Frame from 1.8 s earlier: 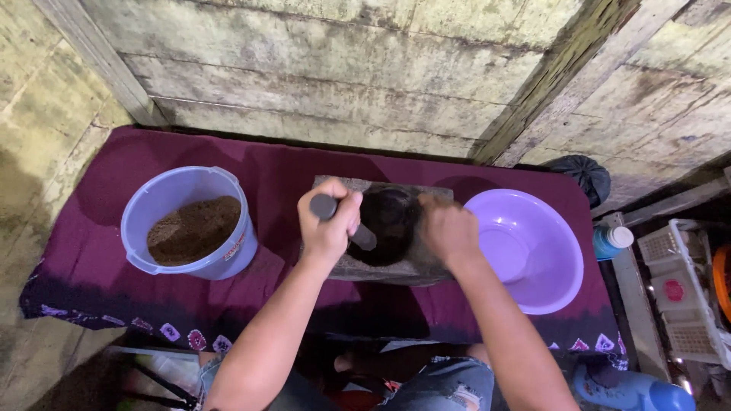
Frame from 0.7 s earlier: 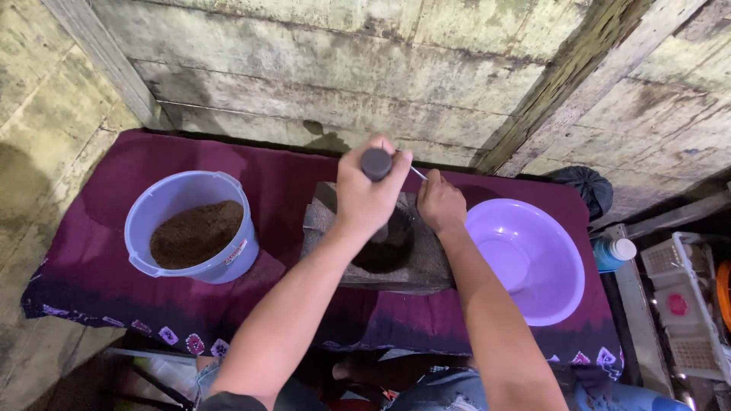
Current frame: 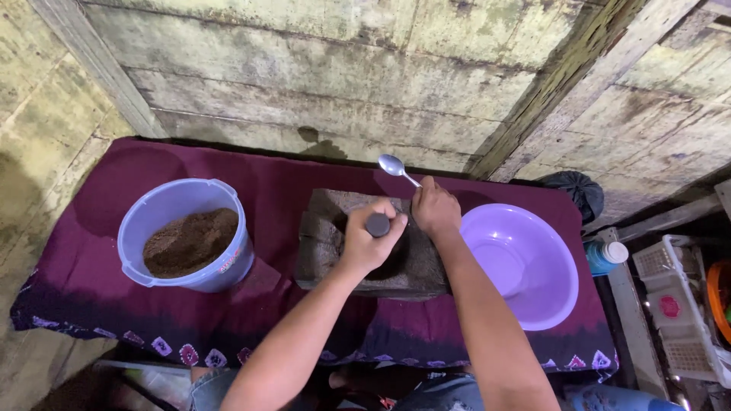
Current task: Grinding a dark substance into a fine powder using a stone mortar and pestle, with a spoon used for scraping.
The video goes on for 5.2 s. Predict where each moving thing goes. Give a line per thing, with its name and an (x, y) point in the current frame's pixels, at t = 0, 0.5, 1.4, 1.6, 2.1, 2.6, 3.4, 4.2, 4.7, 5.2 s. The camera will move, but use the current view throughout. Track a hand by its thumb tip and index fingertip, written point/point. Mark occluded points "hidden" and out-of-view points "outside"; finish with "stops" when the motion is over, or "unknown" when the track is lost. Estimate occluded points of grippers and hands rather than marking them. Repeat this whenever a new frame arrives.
dark cylindrical pestle: (377, 228) (367, 202) (370, 216) (363, 216) (390, 218) (383, 224) (364, 223) (379, 232) (393, 230) (364, 219)
left hand: (403, 215)/(392, 229) (399, 178)/(383, 204) (387, 196)/(378, 217) (382, 194)/(376, 218) (416, 203)/(399, 223) (405, 208)/(388, 228) (385, 203)/(374, 224) (404, 219)/(387, 238) (417, 221)/(400, 235) (391, 202)/(371, 225)

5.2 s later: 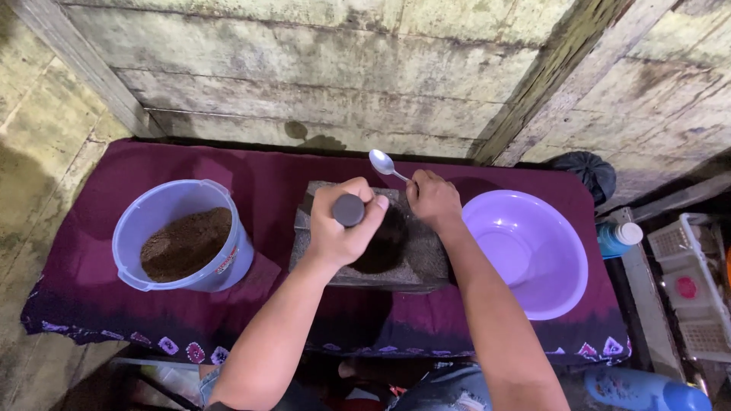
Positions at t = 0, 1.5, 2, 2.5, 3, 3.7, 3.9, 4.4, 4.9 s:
dark cylindrical pestle: (353, 216) (370, 201) (361, 213) (352, 211) (363, 207) (358, 211) (350, 208) (352, 221) (373, 220)
left hand: (381, 197)/(361, 223) (389, 184)/(379, 200) (389, 191)/(371, 218) (378, 186)/(361, 214) (381, 189)/(373, 208) (380, 193)/(366, 214) (381, 186)/(363, 214) (374, 199)/(363, 223) (395, 212)/(383, 228)

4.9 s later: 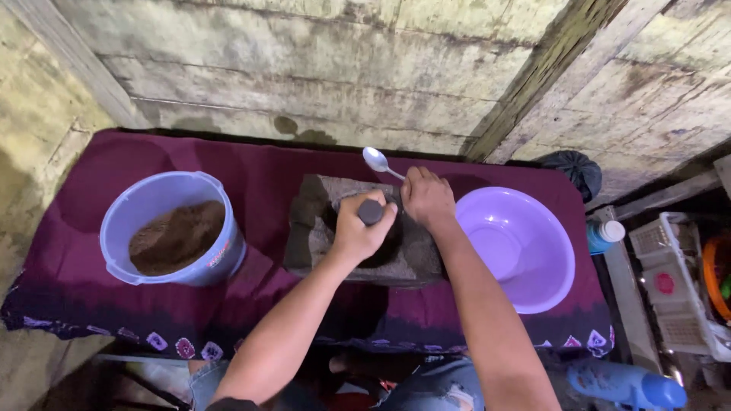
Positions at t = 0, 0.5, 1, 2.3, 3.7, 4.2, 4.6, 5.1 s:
dark cylindrical pestle: (370, 215) (372, 206) (365, 203) (354, 190) (356, 215) (373, 222) (361, 223) (351, 217)
left hand: (392, 206)/(380, 223) (392, 199)/(380, 213) (396, 193)/(374, 212) (376, 171)/(357, 193) (382, 197)/(364, 220) (393, 206)/(379, 226) (396, 201)/(372, 226) (371, 197)/(359, 221)

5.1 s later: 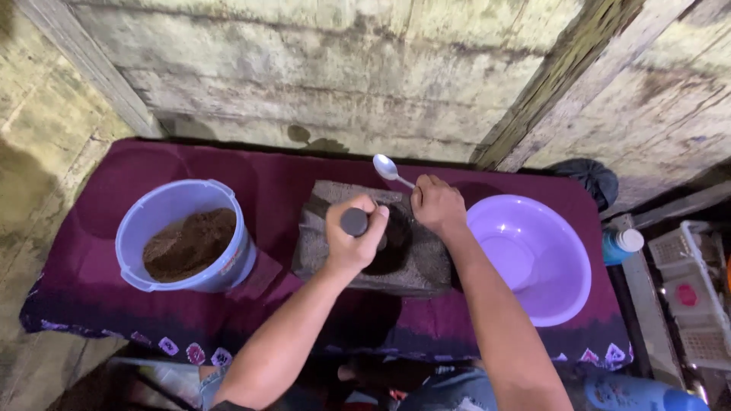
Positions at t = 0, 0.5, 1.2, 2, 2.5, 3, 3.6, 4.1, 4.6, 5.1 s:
dark cylindrical pestle: (360, 227) (369, 222) (381, 209) (377, 210) (353, 179) (345, 182) (342, 182) (335, 175) stops
metal spoon: (402, 179) (402, 180) (402, 180) (401, 179) (413, 174) (406, 166) (395, 223) (374, 234) stops
left hand: (380, 207)/(368, 231) (388, 209)/(381, 230) (395, 202)/(383, 218) (399, 200)/(391, 200) (367, 139)/(367, 130) (347, 125)/(347, 133) (342, 131)/(343, 140) (315, 124)/(318, 135) stops
right hand: (415, 190)/(421, 193) (415, 190)/(422, 194) (416, 190)/(422, 194) (415, 190)/(421, 193) (425, 187)/(423, 183) (425, 184)/(417, 173) (422, 236)/(410, 228) (393, 258)/(381, 243) stops

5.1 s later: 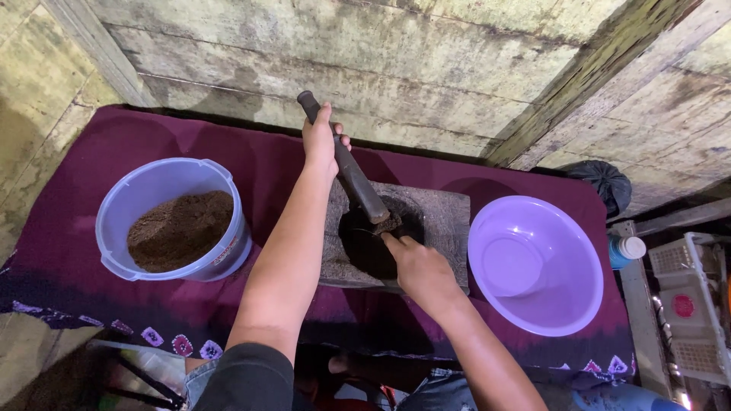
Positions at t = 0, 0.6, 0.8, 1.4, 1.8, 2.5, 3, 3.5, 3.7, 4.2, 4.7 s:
metal spoon: (384, 232) (381, 232) (380, 232) (377, 233) (378, 233) (381, 228) (384, 225) (409, 230) (405, 244) (409, 220) (410, 238)
right hand: (407, 253)/(386, 240) (400, 263)/(380, 253) (406, 262)/(389, 255) (393, 252)/(383, 239) (394, 257)/(381, 246) (397, 266)/(381, 258) (403, 224)/(395, 225) (439, 245)/(434, 251) (430, 258)/(428, 267) (432, 205)/(426, 211) (437, 224)/(427, 235)

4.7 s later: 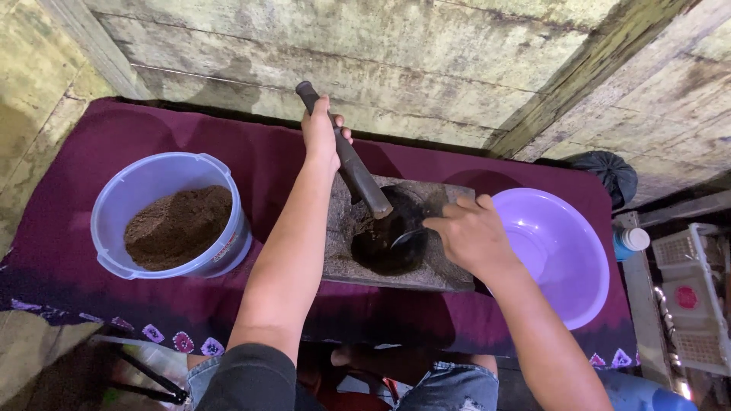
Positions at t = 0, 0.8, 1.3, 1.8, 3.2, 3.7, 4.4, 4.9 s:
dark cylindrical pestle: (345, 151) (345, 151) (344, 150) (345, 151) (382, 154) (391, 187) (374, 214) (372, 212)
metal spoon: (413, 233) (403, 229) (392, 221) (408, 222) (420, 161) (424, 169) (413, 170) (413, 169)
left hand: (326, 96)/(327, 106) (326, 99)/(327, 108) (327, 98)/(328, 107) (328, 101)/(326, 109) (394, 116)/(391, 123) (423, 156)/(413, 176) (413, 189)/(398, 211) (401, 183)/(385, 212)
right hand: (441, 218)/(431, 230) (427, 233)/(423, 242) (420, 221)/(406, 220) (437, 216)/(425, 217) (443, 170)/(441, 169) (440, 172)/(438, 172) stops

